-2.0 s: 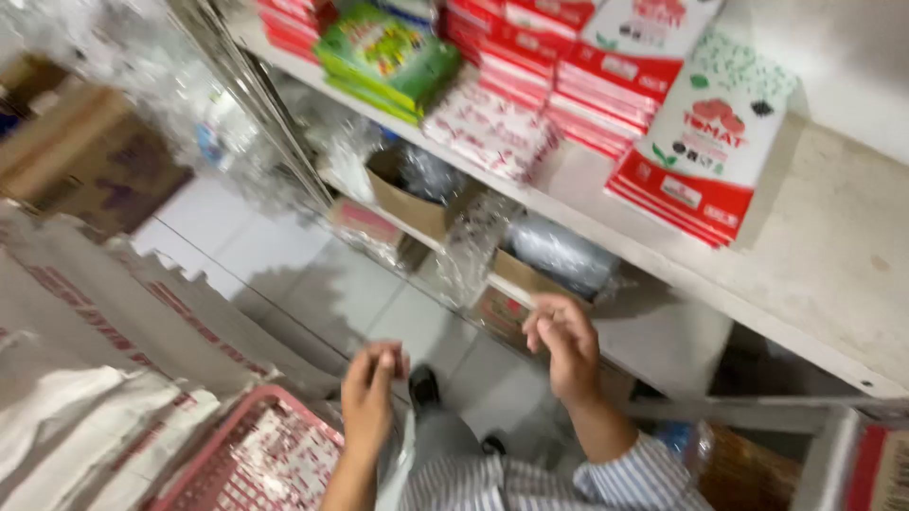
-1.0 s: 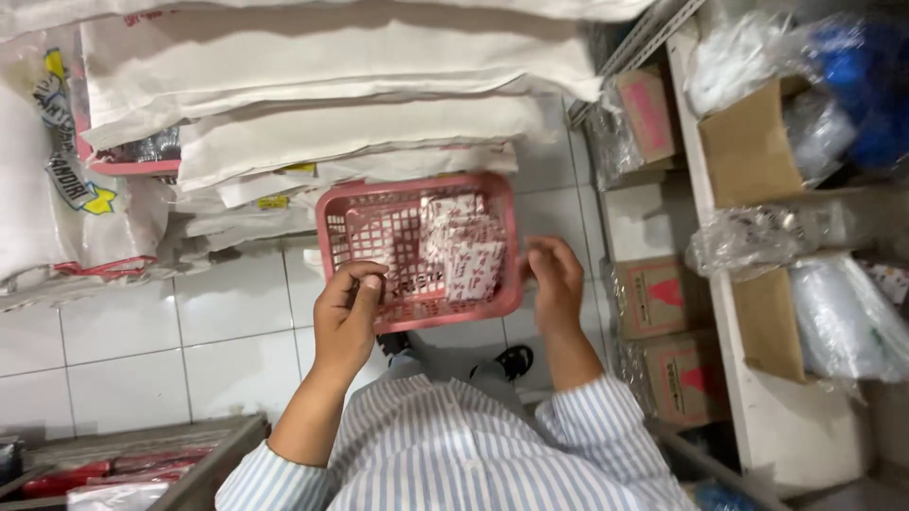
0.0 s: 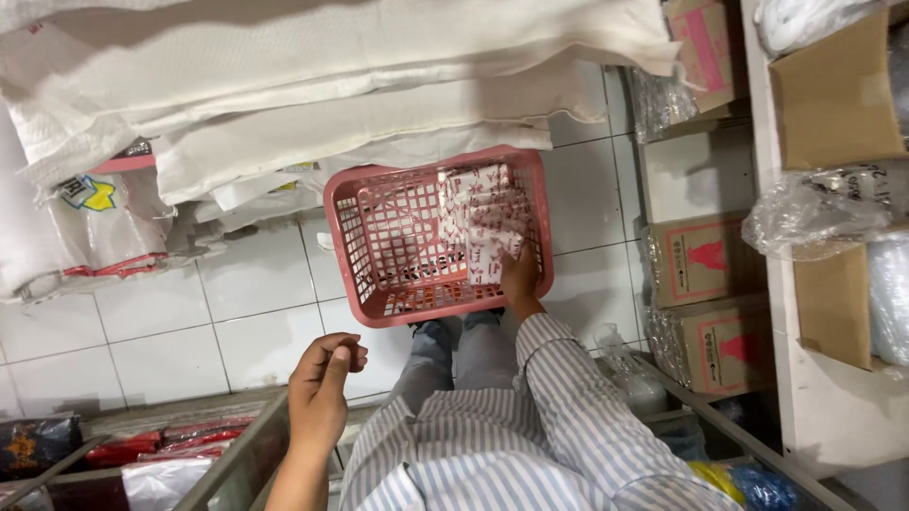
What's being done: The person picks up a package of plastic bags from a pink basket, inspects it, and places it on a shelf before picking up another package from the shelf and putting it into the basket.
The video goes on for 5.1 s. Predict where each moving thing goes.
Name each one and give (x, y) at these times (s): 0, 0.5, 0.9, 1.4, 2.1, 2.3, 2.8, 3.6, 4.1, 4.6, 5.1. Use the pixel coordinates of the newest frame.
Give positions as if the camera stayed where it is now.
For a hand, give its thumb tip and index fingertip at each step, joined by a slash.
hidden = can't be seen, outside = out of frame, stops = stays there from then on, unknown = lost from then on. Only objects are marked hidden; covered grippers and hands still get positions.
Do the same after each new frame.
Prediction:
white plastic bag pack with red print: (497, 247) (466, 329) (433, 409) (431, 388) (545, 310) (526, 306) (511, 311) (488, 358) (426, 339) (478, 290) (623, 333)
left hand: (342, 350)/(355, 343) (371, 326)/(408, 306) (415, 321)/(478, 321) (393, 322)/(460, 316) (583, 427)/(548, 325) (627, 412)/(612, 306) (606, 398)/(583, 299) (478, 335)/(487, 330) (388, 289)/(406, 292) (441, 307)/(455, 297) (604, 323)/(613, 303)
right hand: (503, 253)/(516, 244) (491, 302)/(487, 278) (455, 457)/(454, 406) (435, 412)/(458, 330) (597, 333)/(507, 258) (604, 316)/(511, 255) (593, 290)/(499, 245) (508, 341)/(547, 286) (460, 328)/(446, 305) (501, 350)/(497, 321) (674, 360)/(661, 330)

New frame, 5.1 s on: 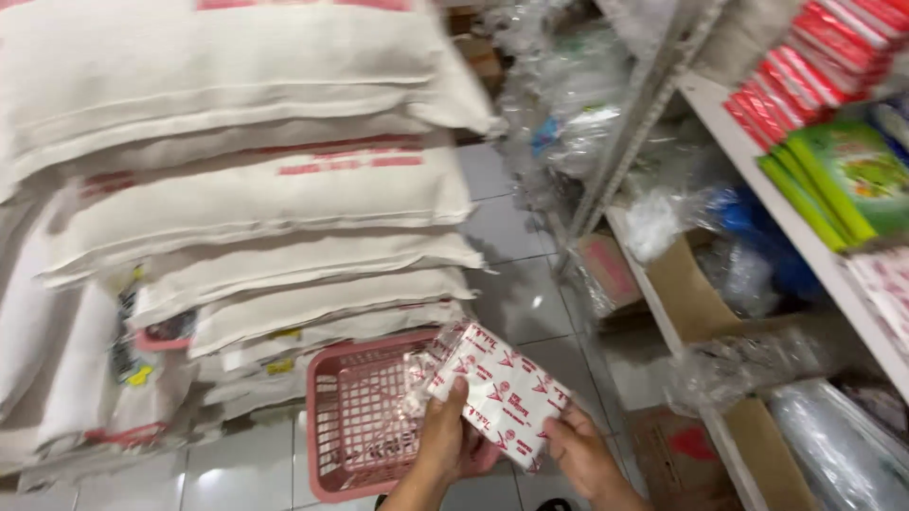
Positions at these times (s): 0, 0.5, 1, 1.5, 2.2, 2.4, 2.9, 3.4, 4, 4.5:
white plastic bag pack with red print: (497, 393) (705, 348) (890, 227) (895, 206) (849, 220) stops
white plastic bag pack with red print: hidden hidden hidden hidden (432, 400) (432, 400) (432, 400) (430, 382) (407, 395) (263, 427)
left hand: (461, 377)/(477, 368) (605, 345)/(606, 346) (752, 236)/(734, 212) (758, 271)/(782, 219) (630, 346)/(630, 337) (577, 379)/(579, 373) (419, 420)/(425, 415) (251, 482)/(264, 471) (269, 466)/(283, 457) (307, 401)/(335, 379)
right hand: (549, 414)/(540, 394) (707, 379)/(693, 358) (842, 295)/(880, 279) (837, 292)/(880, 266) (773, 378)/(767, 359) (709, 390)/(699, 373) (514, 400)/(507, 386) (414, 415)/(453, 376) (392, 387)/(423, 364) (249, 474)/(245, 410)

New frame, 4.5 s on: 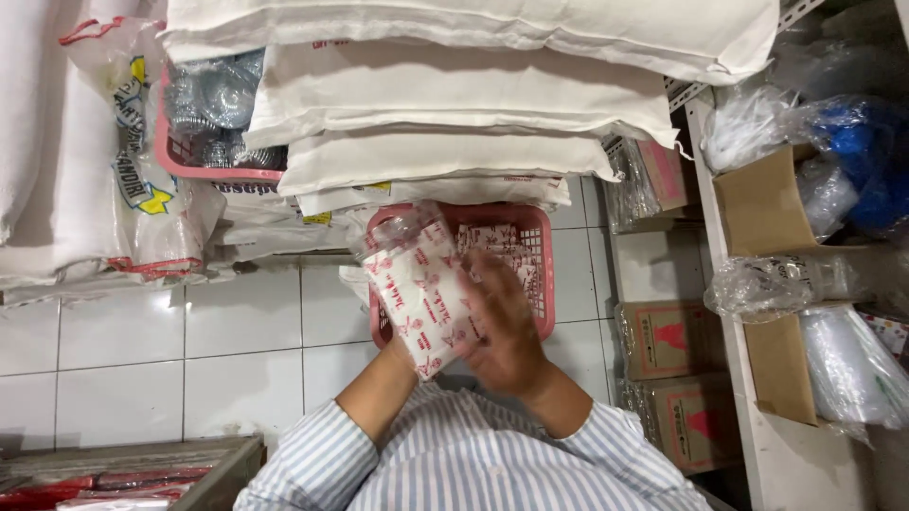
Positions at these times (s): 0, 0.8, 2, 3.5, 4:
white plastic bag pack with red print: (423, 295) (396, 313) (448, 291) (779, 306) outside
left hand: (444, 279)/(470, 264) (428, 301)/(431, 270) (519, 345)/(510, 266) (704, 274)/(697, 264) (883, 275)/(877, 275)
right hand: (447, 342)/(450, 276) (395, 364)/(420, 275) (497, 322)/(450, 263) (763, 353)/(749, 335) outside

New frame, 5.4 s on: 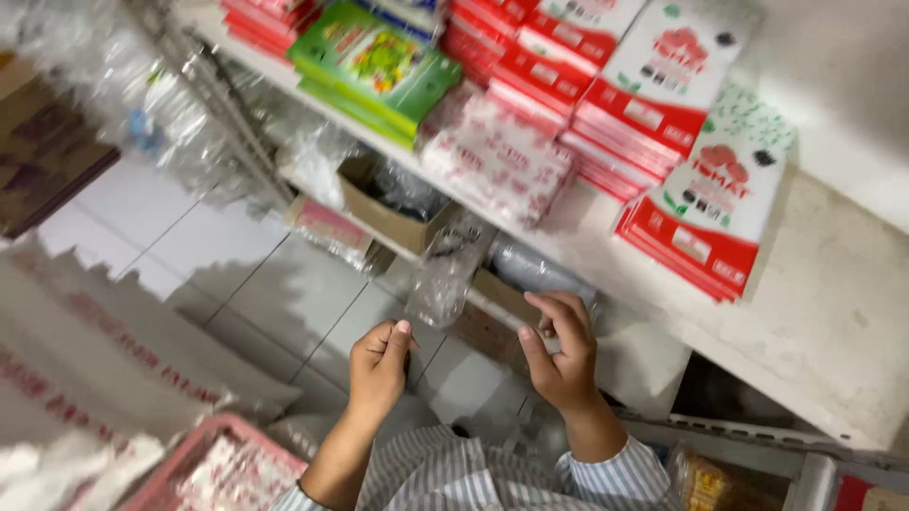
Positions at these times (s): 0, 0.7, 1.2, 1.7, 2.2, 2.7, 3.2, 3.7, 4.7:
white plastic bag pack with red print: (256, 485) (256, 485) (256, 485) (233, 470) outside outside outside outside outside
left hand: (404, 325)/(413, 351) (260, 498)/(271, 492) outside outside outside outside outside outside outside
right hand: (526, 327)/(531, 297) (369, 443)/(355, 429) (313, 458)/(322, 436) (293, 462)/(322, 401) (251, 505)/(275, 441) outside outside outside outside

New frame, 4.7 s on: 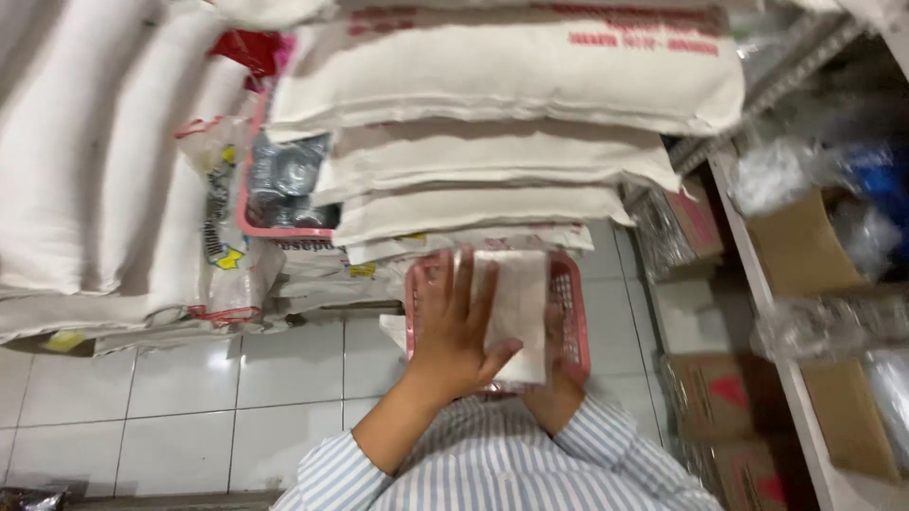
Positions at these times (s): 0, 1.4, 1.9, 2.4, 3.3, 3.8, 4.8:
white plastic bag pack with red print: (504, 318) (725, 331) (868, 335) outside outside outside hidden
left hand: (521, 345)/(491, 270) (678, 285)/(671, 299) (818, 292)/(810, 306) outside outside (707, 297)/(709, 299) (429, 340)/(437, 342)
right hand: (564, 319)/(505, 287) (719, 363)/(712, 349) (856, 392)/(833, 381) outside outside (822, 342)/(817, 324) (523, 307)/(545, 285)

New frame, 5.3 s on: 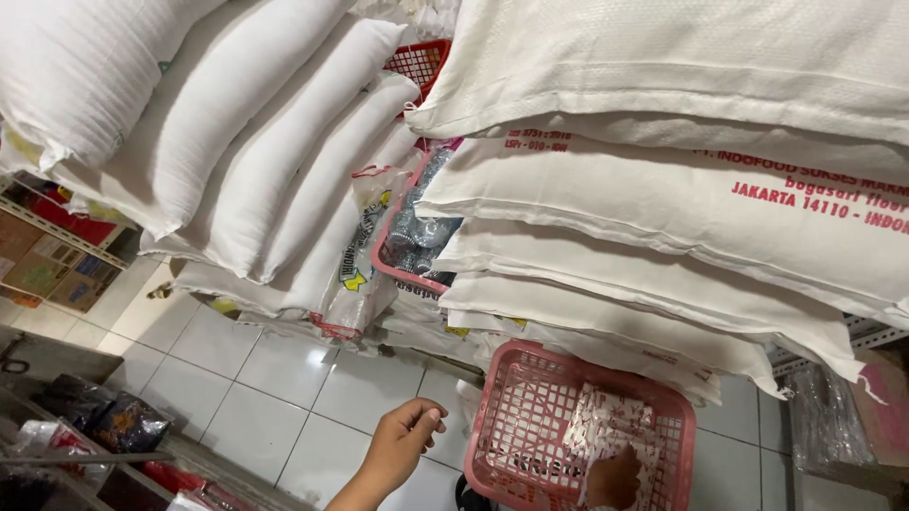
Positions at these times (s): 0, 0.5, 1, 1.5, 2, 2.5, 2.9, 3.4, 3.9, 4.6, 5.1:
white plastic bag pack with red print: (619, 461) (639, 484) (607, 475) outside outside outside outside (700, 502) outside outside outside
left hand: (436, 413)/(444, 418) (474, 427)/(481, 434) (531, 409)/(591, 431) (642, 502)/(683, 484) outside outside (718, 488)/(685, 390) (675, 456)/(655, 387) (700, 467)/(709, 479) outside outside
right hand: (608, 454)/(631, 442) (655, 472)/(669, 467) outside/(568, 469) outside/(675, 484) outside/(756, 487) outside/(760, 496) outside/(730, 446) (685, 498)/(701, 437) outside/(836, 488) outside outside

